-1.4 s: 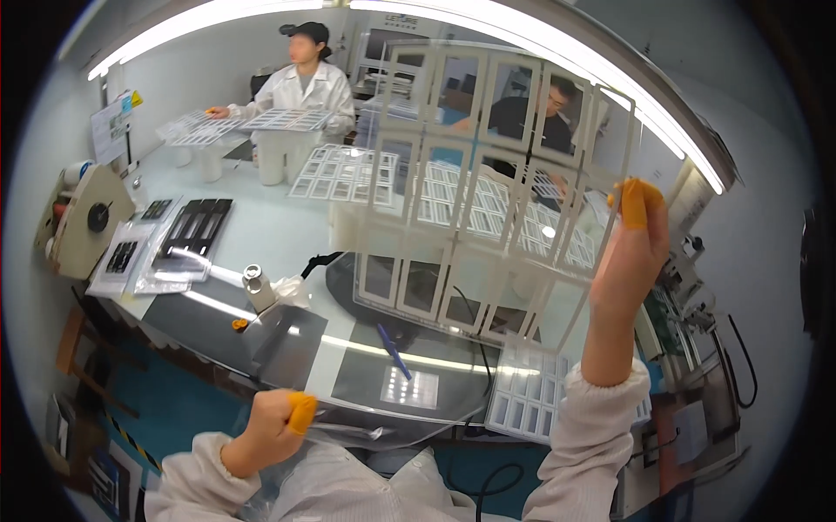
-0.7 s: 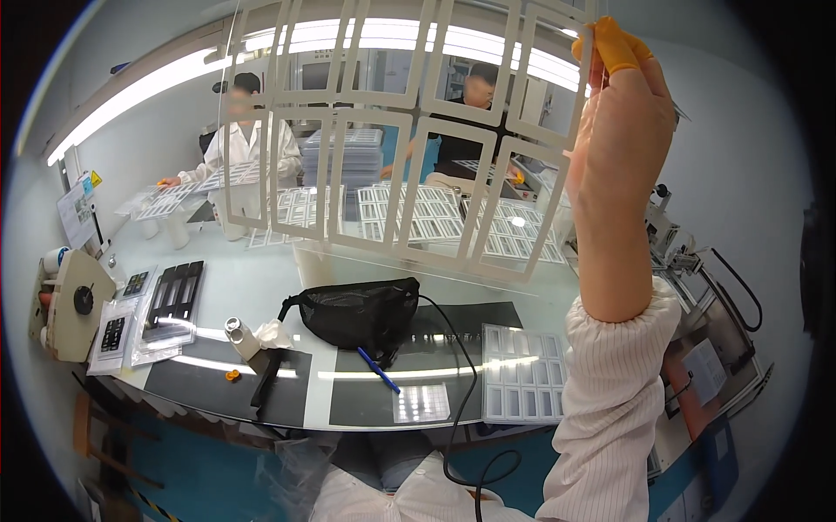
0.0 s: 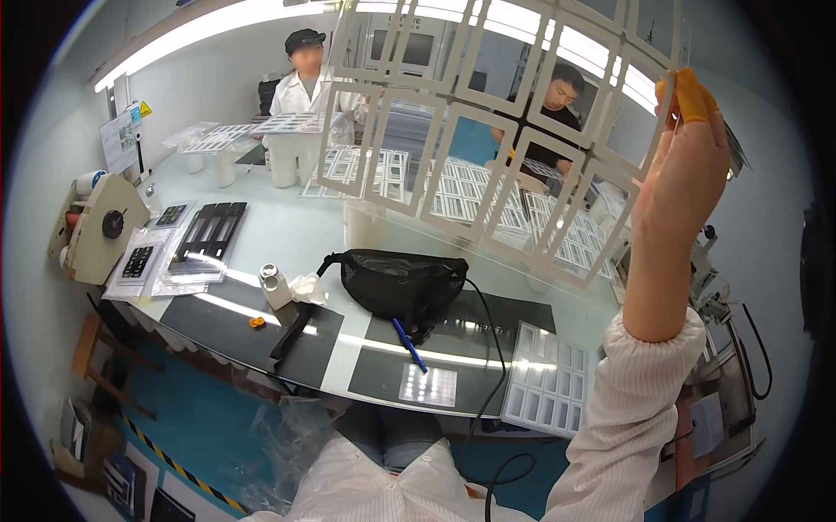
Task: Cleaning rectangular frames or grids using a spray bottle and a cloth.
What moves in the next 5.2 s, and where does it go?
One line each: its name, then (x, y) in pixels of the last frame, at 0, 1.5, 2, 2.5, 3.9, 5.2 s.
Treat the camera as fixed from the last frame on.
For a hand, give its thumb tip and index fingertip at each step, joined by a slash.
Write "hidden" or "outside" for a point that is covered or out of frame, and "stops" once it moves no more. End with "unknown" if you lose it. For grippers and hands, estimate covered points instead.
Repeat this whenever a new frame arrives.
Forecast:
clear sheet with white rectangular frames: (490, 115) (491, 140) (500, 160) (522, 184) (491, 190) (447, 87)
white cleaning cloth: (307, 288) (297, 282) (307, 286) (337, 303) (283, 354) (277, 274)
left hand: (270, 504)/(265, 506) (307, 295)/(306, 289) (313, 290)/(307, 286) (320, 296)/(328, 299) (278, 335)/(279, 334) (274, 274)/(281, 259)
right hand: (683, 112)/(681, 80) (656, 122)/(643, 108) (659, 155)/(653, 130) (676, 182)/(671, 149) (648, 172)/(640, 146) (663, 25)/(648, 28)

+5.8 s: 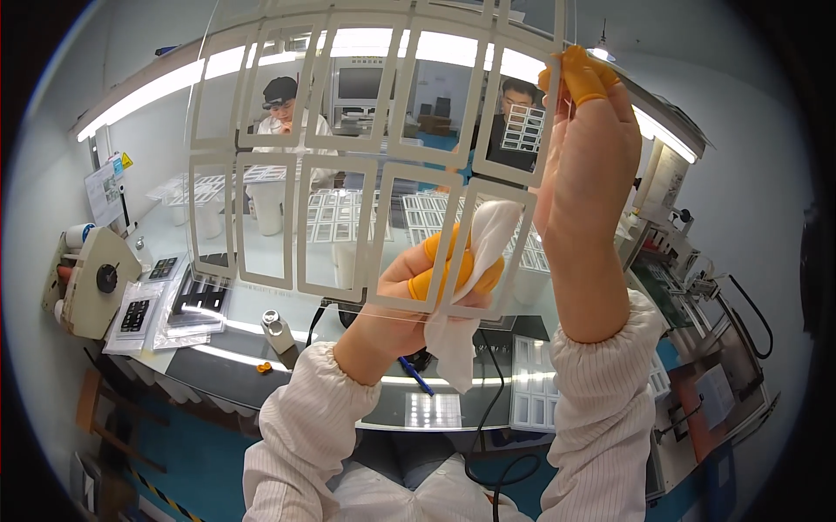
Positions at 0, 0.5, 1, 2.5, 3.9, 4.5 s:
clear sheet with white rectangular frames: (372, 154) (400, 161) (413, 169) (427, 179) (443, 176) (433, 191)
white cleaning cloth: (470, 281) (455, 371) (490, 333) (523, 252) (486, 355) (488, 291)
left hand: (443, 273)/(476, 244) (442, 355)/(471, 340) (463, 383)/(481, 353) (465, 325)/(508, 272) (504, 373)/(506, 344) (488, 385)/(500, 300)
right hand: (578, 87)/(570, 61) (589, 109)/(586, 81) (604, 106)/(605, 79) (620, 118)/(614, 93) (634, 126)/(627, 97) (632, 145)/(617, 114)

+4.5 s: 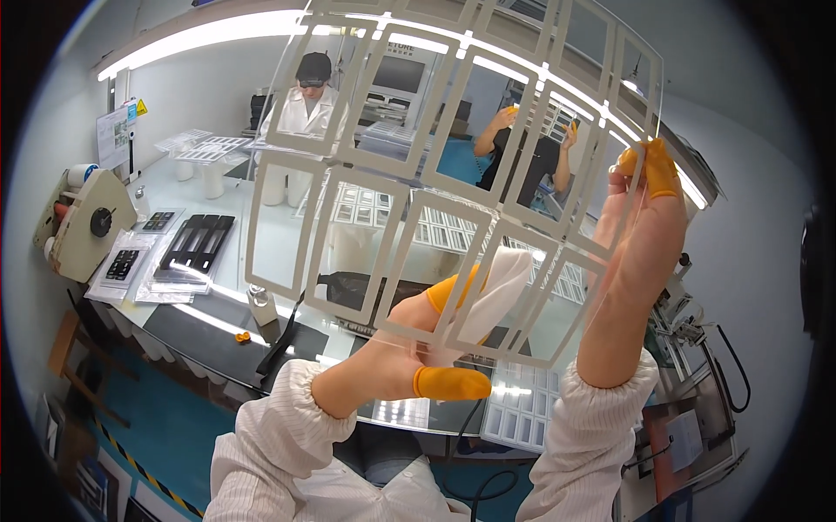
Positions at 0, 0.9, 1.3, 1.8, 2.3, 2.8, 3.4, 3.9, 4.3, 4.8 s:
clear sheet with white rectangular frames: (451, 185) (486, 183) (494, 198) (552, 217) (535, 238) (540, 288) (528, 293) (505, 313) (504, 327) (511, 323)
white cleaning cloth: (494, 294) (442, 345) (415, 332) (376, 313) (378, 302) (378, 339) (376, 264) (510, 283) (462, 224) (396, 175)
left hand: (480, 390)/(504, 306) (445, 381)/(449, 344) (414, 343)/(428, 318) (372, 309)/(391, 278) (378, 304)/(387, 278) (387, 338)/(389, 320) (353, 240)/(382, 226) (443, 242)/(478, 238) (414, 183)/(465, 183) (401, 196)/(387, 137)
right hand: (656, 176)/(647, 145) (657, 203)/(654, 182) (672, 206)/(663, 189) (685, 235)/(674, 225) (677, 279)/(672, 265) (664, 328)/(660, 310) (668, 335)/(665, 313) (659, 330)/(654, 308) (653, 333)/(651, 314) (653, 339)/(650, 318)

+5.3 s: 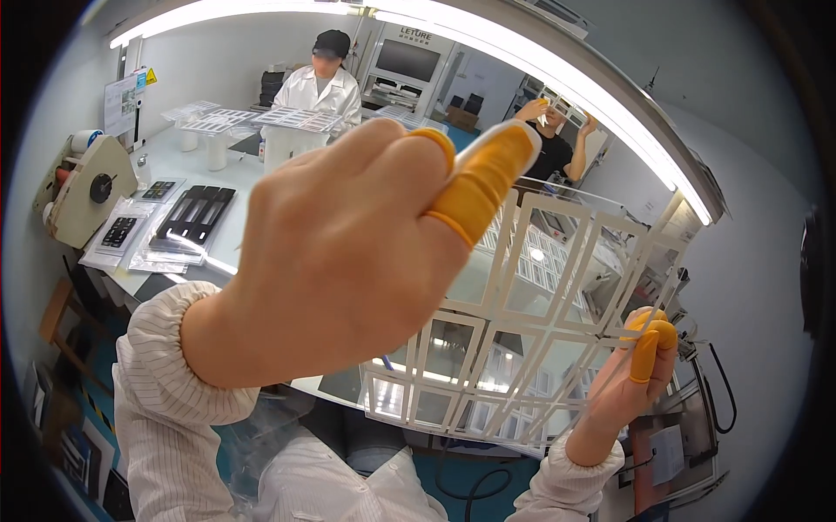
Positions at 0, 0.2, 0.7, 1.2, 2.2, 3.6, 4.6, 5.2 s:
clear sheet with white rectangular frames: (512, 316) (517, 317) (505, 311) (499, 315) (506, 319) (365, 162) (365, 183) (367, 183)
white cleaning cloth: (496, 137) (464, 257) (434, 97) (398, 301) (321, 275) (333, 207) (320, 217) (326, 224)
left hand: (456, 218)/(444, 196) (432, 304)/(422, 287) (370, 178)/(376, 141) (395, 266)/(430, 260) (323, 246)/(342, 246) (341, 178)/(339, 190) (330, 199)/(329, 207) (338, 198)/(330, 216)
right hand: (656, 348)/(654, 325) (655, 348)/(653, 326) (653, 338)/(650, 319) (647, 331)/(641, 313) (633, 355)/(637, 339) (491, 385)/(494, 375) (482, 407)/(482, 398) (479, 405)/(477, 399)

